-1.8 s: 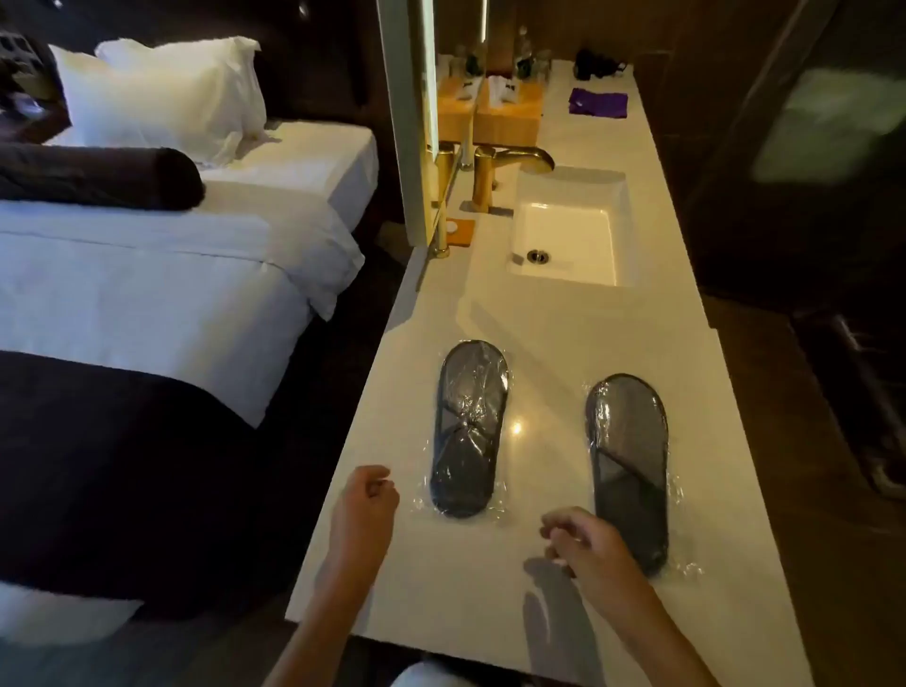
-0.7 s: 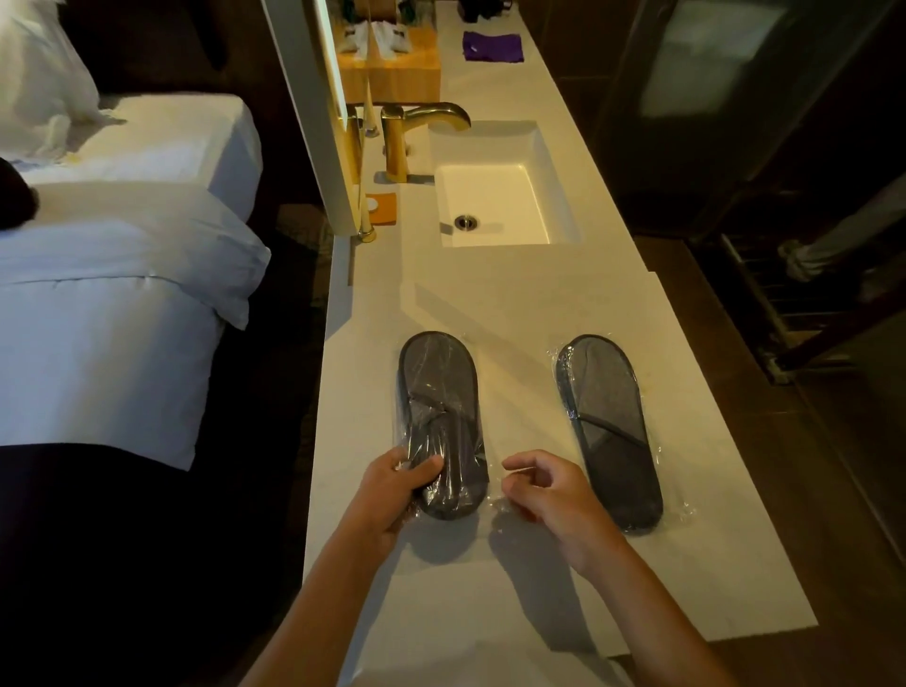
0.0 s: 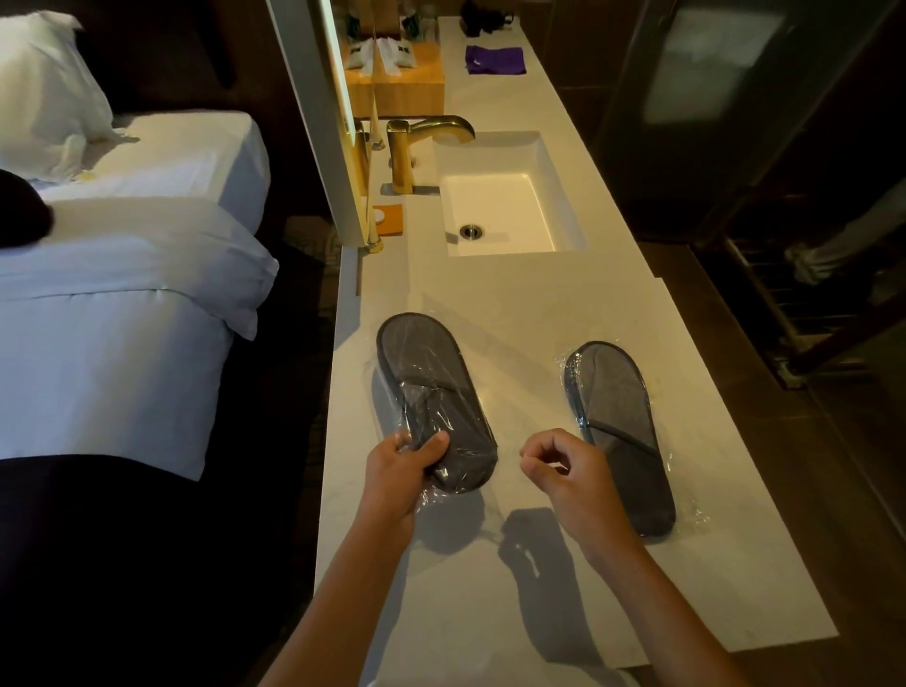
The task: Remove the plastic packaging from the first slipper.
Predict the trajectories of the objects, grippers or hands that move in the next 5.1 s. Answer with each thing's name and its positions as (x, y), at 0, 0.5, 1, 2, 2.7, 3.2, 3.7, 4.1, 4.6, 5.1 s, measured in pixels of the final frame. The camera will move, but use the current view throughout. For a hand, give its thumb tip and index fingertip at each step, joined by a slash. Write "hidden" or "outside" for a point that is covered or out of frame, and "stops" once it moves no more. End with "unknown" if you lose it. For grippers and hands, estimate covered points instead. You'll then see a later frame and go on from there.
stacked pair of grey slippers: (436, 402) (439, 391) (428, 402) (430, 387) (468, 401) (470, 403) (478, 418) (473, 425) (480, 471) (469, 495)
clear plastic wrapper: (436, 408) (439, 397) (428, 408) (432, 396) (464, 401) (453, 354) (452, 341) (435, 306) (434, 314) (427, 322)
left hand: (447, 440)/(438, 432) (453, 425)/(441, 421) (439, 427)/(431, 427) (444, 411)/(434, 408) (458, 398)/(462, 400) (436, 328)/(431, 337) (443, 318)/(439, 318) (432, 301)/(435, 302) (410, 271)/(387, 277) (422, 463)/(425, 463)
right hand: (524, 460)/(523, 465) (494, 466)/(491, 429) (490, 491)/(485, 482) (508, 466)/(495, 466) (510, 457)/(509, 457) (493, 475)/(496, 472) (497, 467)/(500, 464) (489, 440)/(485, 441) (497, 497)/(494, 493) (483, 509)/(481, 509)

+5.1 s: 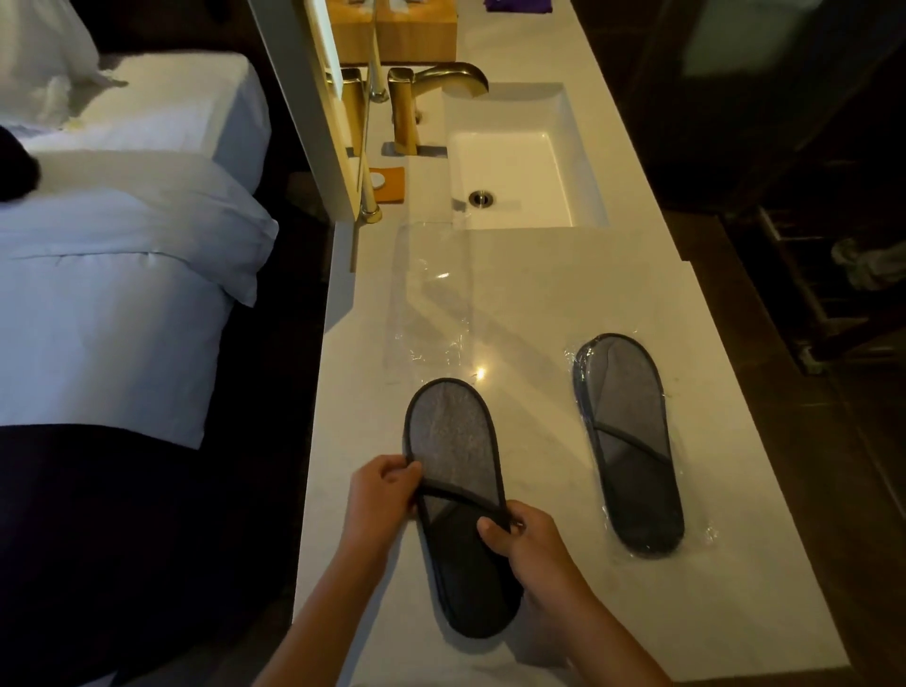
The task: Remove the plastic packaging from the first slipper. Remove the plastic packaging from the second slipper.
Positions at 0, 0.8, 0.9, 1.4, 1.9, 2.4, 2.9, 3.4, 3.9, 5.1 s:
grey slipper: (630, 442) (630, 442) (630, 442) (630, 442) (631, 441) (590, 377) (564, 351) (504, 349) (508, 353) (558, 374)
clear plastic wrapper: (634, 448) (634, 448) (634, 448) (634, 448) (633, 449) (596, 386) (570, 361) (512, 362) (519, 374) (559, 375)
left hand: (413, 463)/(417, 464) (397, 465)/(395, 464) (398, 450)/(398, 439) (609, 447)/(590, 425) (623, 457)/(609, 462) (584, 398)/(584, 395) (560, 376)/(550, 370) (503, 369)/(501, 368) (511, 376)/(504, 373) (549, 377)/(534, 370)
right hand: (476, 518)/(474, 516) (522, 498)/(527, 525) (603, 479)/(596, 498) (718, 495)/(711, 482) (670, 486)/(665, 490) (662, 478)/(658, 450) (650, 459)/(642, 465) (638, 493)/(639, 496) (556, 495)/(550, 471) (602, 460)/(593, 455)

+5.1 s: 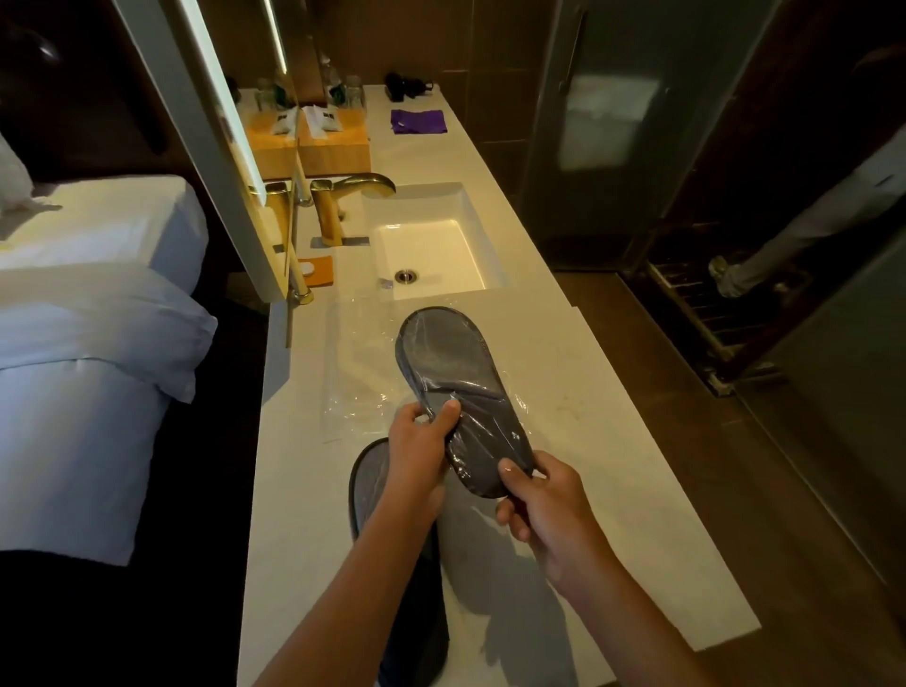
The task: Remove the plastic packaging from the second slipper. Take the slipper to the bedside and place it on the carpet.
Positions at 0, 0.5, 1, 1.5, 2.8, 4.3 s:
grey slipper: (464, 401) (520, 411) (536, 412) (543, 428) (550, 512) outside
clear plastic wrapper: (464, 401) (506, 393) (512, 372) (506, 352) (493, 350) hidden
left hand: (457, 404)/(447, 403) (486, 356)/(485, 365) (482, 336)/(479, 337) (470, 317)/(473, 319) (525, 512)/(526, 523) outside
right hand: (503, 463)/(496, 460) (560, 474)/(554, 478) (565, 465)/(560, 466) (566, 468)/(565, 461) (574, 561)/(569, 549) outside

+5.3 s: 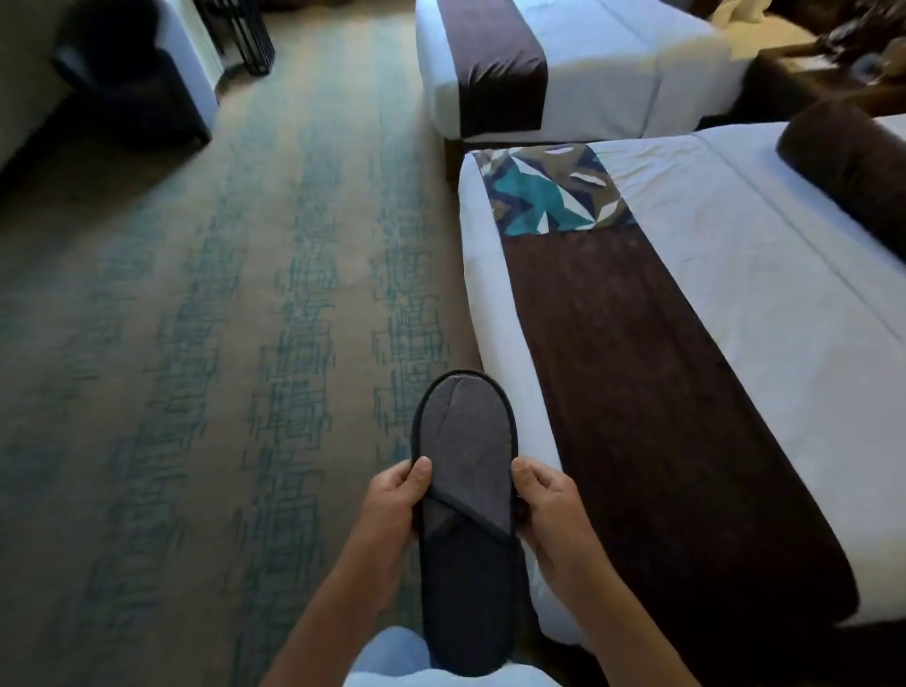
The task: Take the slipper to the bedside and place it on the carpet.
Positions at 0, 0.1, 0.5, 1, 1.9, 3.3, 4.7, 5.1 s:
grey slipper: (466, 520) (457, 458) (424, 278) (426, 153) (448, 49) (623, 17) (630, 199) (624, 196)
left hand: (431, 465)/(452, 475) (420, 408)/(441, 416) (402, 249)/(419, 253) (414, 128)/(427, 134) (445, 36)/(452, 42) (633, 7)/(628, 18) (634, 192)/(635, 195) (627, 192)/(630, 197)
right hand: (512, 463)/(485, 480) (496, 406)/(472, 421) (454, 248)/(439, 260) (450, 131)/(440, 141) (465, 36)/(462, 42) (638, 13)/(634, 19) (637, 194)/(643, 199) (630, 192)/(635, 199)

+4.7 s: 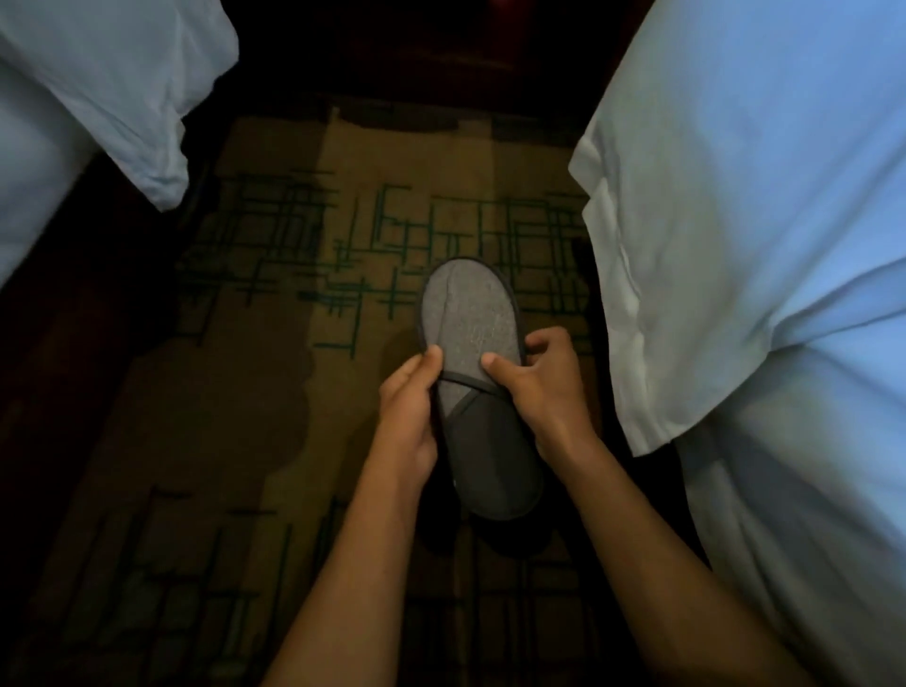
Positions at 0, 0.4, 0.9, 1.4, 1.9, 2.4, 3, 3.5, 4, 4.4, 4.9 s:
grey slipper: (480, 387) (450, 409) (466, 426) (471, 429) (466, 436) (488, 429) (463, 389) (463, 391) (464, 390) (461, 391) (473, 376)
grey slipper: hidden hidden (453, 440) (456, 442) (454, 450) (460, 453) (455, 480) (456, 474) (460, 475) (456, 475) (476, 477)
left hand: (442, 353)/(460, 354) (440, 387)/(476, 387) (436, 416)/(457, 402) (443, 419)/(455, 403) (462, 429)/(466, 404) (451, 422)/(451, 427) (445, 494)/(451, 516) (453, 489)/(458, 515) (458, 487)/(468, 513) (460, 488)/(473, 513) (405, 497)/(420, 508)
right hand: (482, 353)/(521, 340) (450, 375)/(480, 367) (462, 409)/(470, 387) (440, 398)/(442, 412) (440, 409)/(451, 421) (460, 402)/(464, 404) (452, 374)/(454, 353) (450, 377)/(459, 351) (449, 375)/(452, 349) (448, 374)/(451, 349) (520, 430)/(517, 428)

